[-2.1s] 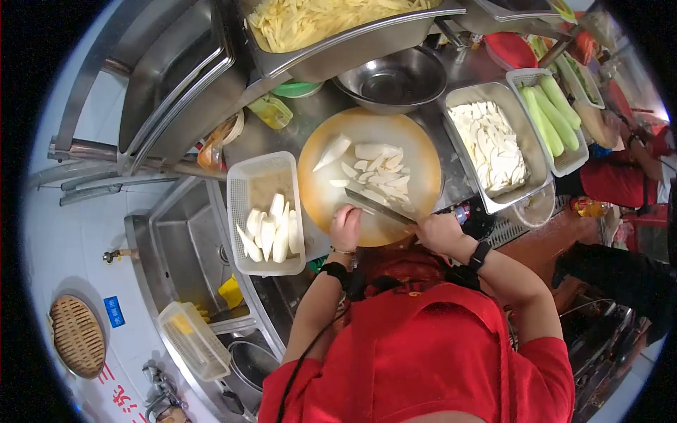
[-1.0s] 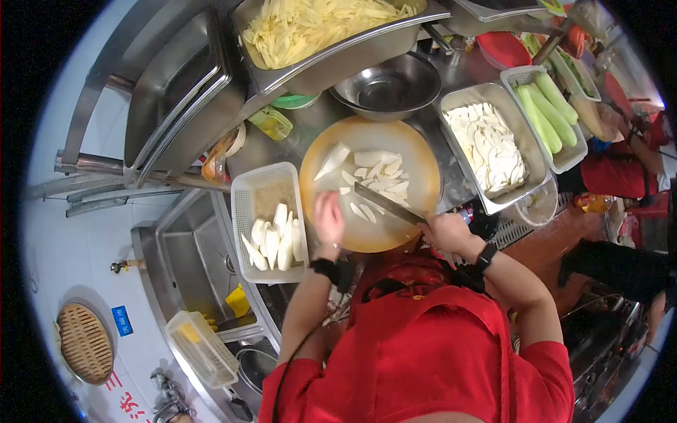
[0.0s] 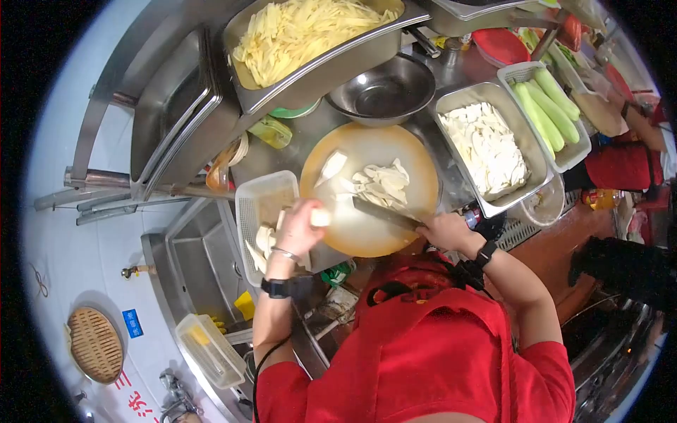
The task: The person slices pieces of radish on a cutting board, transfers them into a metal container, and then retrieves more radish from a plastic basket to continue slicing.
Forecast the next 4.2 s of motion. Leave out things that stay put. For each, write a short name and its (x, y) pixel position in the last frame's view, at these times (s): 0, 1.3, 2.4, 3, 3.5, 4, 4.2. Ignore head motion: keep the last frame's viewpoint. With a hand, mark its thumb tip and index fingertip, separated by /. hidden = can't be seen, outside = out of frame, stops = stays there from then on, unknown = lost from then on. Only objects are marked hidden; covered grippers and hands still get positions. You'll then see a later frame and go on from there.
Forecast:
steel cleaver: (387, 214) (431, 196) (547, 189) (526, 176) (529, 184) (533, 193) (545, 202)
pile of white radish slices: (383, 185) (397, 182) (491, 152) stops
white radish chunk: (318, 218) (348, 228) (348, 228) (348, 228) (348, 228) hidden hidden
left hand: (322, 224)/(318, 202) (404, 178)/(394, 164) (361, 183)/(363, 172) (361, 192)/(361, 178) (370, 208)/(375, 194) (510, 175)/(507, 156) (515, 174)/(518, 170)
right hand: (418, 230)/(426, 222) (448, 224)/(445, 207) (562, 234)/(567, 220) (545, 224)/(550, 208) (543, 234)/(550, 219) (541, 234)/(547, 222) (548, 237)/(554, 225)

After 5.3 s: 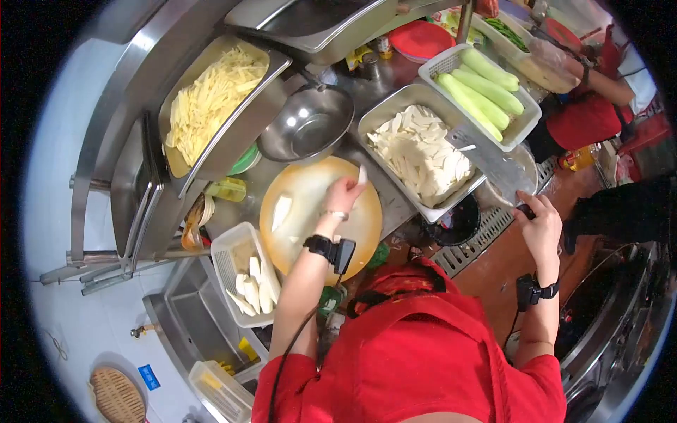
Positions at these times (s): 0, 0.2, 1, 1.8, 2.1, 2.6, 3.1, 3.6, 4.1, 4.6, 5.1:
steel cleaver: (493, 165) (440, 176) (348, 238) (322, 244) (322, 245) (331, 253) (361, 240) (369, 236) (349, 238) (341, 241) (340, 242)
white radish chunk: hidden hidden (314, 254) (317, 253) (314, 253) (319, 247) (304, 217) stops
white radish half: hidden hidden hidden hidden hidden (322, 259) (295, 238) (320, 250) (326, 254) stops
left hand: (360, 189)/(352, 182) (314, 182)/(307, 168) (303, 264)/(300, 251) (310, 261)/(307, 257) (310, 262)/(307, 259) (321, 264)/(315, 259) (304, 246)/(289, 237) (321, 254)/(317, 241) (323, 260)/(316, 252) (325, 260)/(320, 253) (325, 260)/(323, 255)
right hand: (516, 213)/(521, 195) (483, 222)/(483, 205) (382, 250)/(391, 244) (358, 252)/(365, 243) (357, 252)/(363, 244) (367, 261)/(366, 256) (402, 253)/(409, 246) (410, 249)/(418, 243) (385, 252)/(391, 244) (382, 255)/(384, 248) (384, 254)/(386, 249)

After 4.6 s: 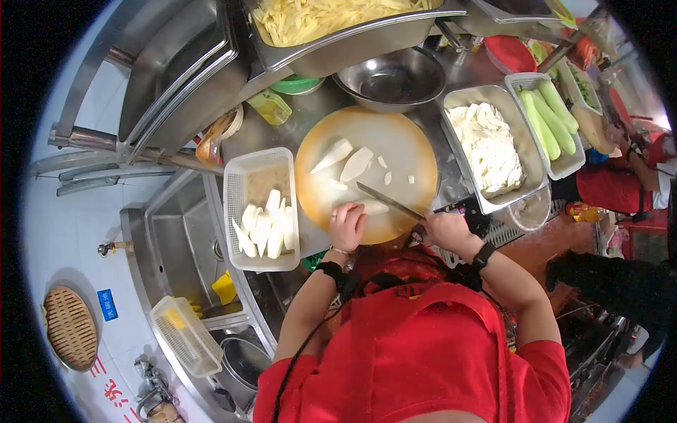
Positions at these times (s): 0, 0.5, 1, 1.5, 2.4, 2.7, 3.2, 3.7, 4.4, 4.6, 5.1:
steel cleaver: (389, 201) (387, 203) (388, 202) (383, 202) (377, 203) (377, 203) (399, 185) (383, 202) (378, 205) stops
right hand: (429, 228)/(432, 222) (430, 228)/(432, 224) (428, 225)/(431, 223) (421, 224)/(426, 221) (419, 227)/(419, 219) (416, 226)/(420, 220) (426, 211)/(436, 207) (422, 226)/(425, 222) (419, 225)/(422, 224) (417, 224)/(421, 222) (414, 225)/(416, 218)

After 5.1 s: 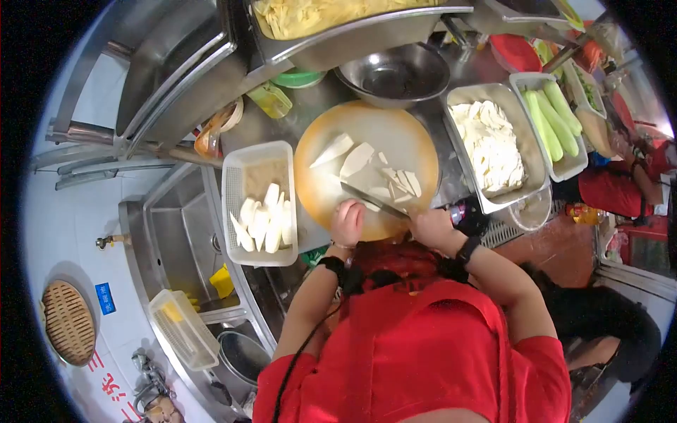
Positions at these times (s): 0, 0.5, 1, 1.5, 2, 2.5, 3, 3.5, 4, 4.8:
steel cleaver: (374, 201) (374, 202) (376, 204) (376, 201) (377, 204) (372, 198) (396, 198) (445, 191) (414, 191) (555, 180)
white radish half: (370, 205) (368, 205) (368, 206) (367, 205) (367, 206) (368, 201) (402, 178) (397, 189) (397, 173) (505, 152)
left hand: (362, 210)/(361, 207) (362, 210)/(361, 206) (361, 209)/(361, 207) (362, 210)/(361, 207) (361, 210)/(361, 207) (361, 206)/(360, 203) (408, 200)/(414, 194) (386, 198)/(373, 180) (415, 182)/(400, 162) (425, 152)/(429, 144)
right hand: (414, 222)/(416, 216) (410, 223)/(416, 217) (412, 225)/(419, 217) (407, 224)/(416, 217) (410, 226)/(419, 221) (404, 220)/(412, 215) (440, 218)/(439, 203) (462, 224)/(459, 224) (427, 224)/(424, 224) (546, 215)/(543, 215)

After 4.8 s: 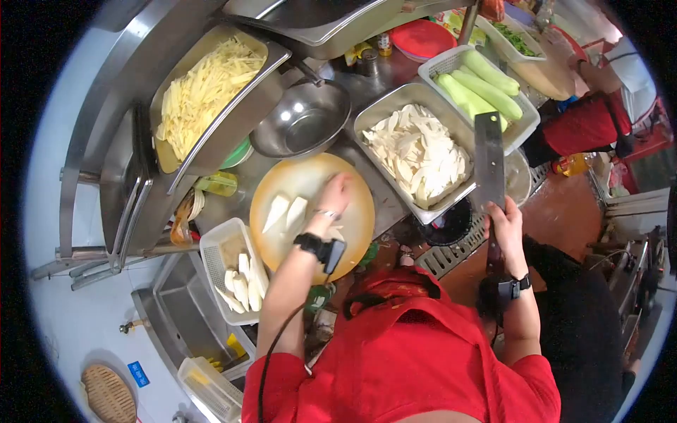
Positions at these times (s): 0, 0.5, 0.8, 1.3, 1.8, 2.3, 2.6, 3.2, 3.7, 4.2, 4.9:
steel cleaver: (489, 161) (476, 160) (487, 160) (465, 163) (347, 247) (333, 241) (331, 241) (328, 241) (327, 244) (326, 242) (321, 244)
white radish chunk: (296, 213) (296, 213) (296, 213) (300, 209) (287, 248) (315, 255) stops
left hand: (350, 187)/(353, 177) (335, 246)/(335, 237) (346, 229)/(344, 223) (306, 212)/(293, 200) (288, 253)/(285, 245) (316, 261)/(311, 253) (316, 261)/(310, 256) (313, 261)/(310, 256) stops
right hand: (490, 203)/(487, 204) (479, 201)/(475, 200) (489, 200)/(486, 200) (482, 211)/(481, 214) (387, 254)/(388, 248) (366, 253)/(372, 245) (371, 254)/(376, 249) (366, 252)/(372, 247) (368, 252)/(369, 245) (366, 253)/(367, 245) (358, 254)/(365, 249)

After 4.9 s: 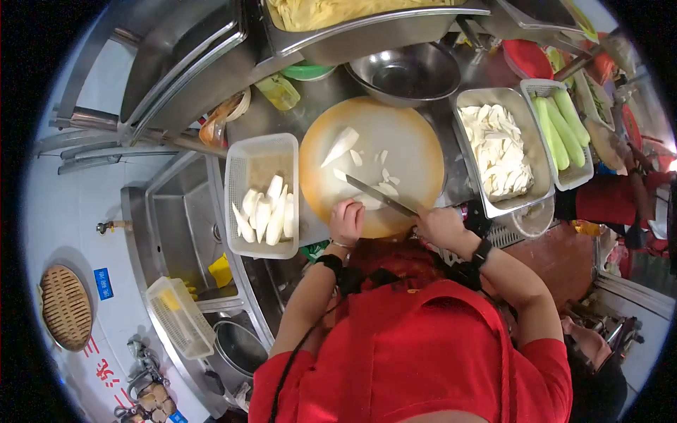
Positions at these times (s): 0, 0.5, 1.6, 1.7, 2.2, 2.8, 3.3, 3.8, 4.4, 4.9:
steel cleaver: (381, 196) (378, 196) (387, 193) (396, 186) (390, 191) (382, 195) stops
left hand: (362, 209)/(360, 205) (362, 209)/(360, 205) (365, 209)/(367, 206) (370, 209)/(374, 206) (360, 207)/(360, 200) stops

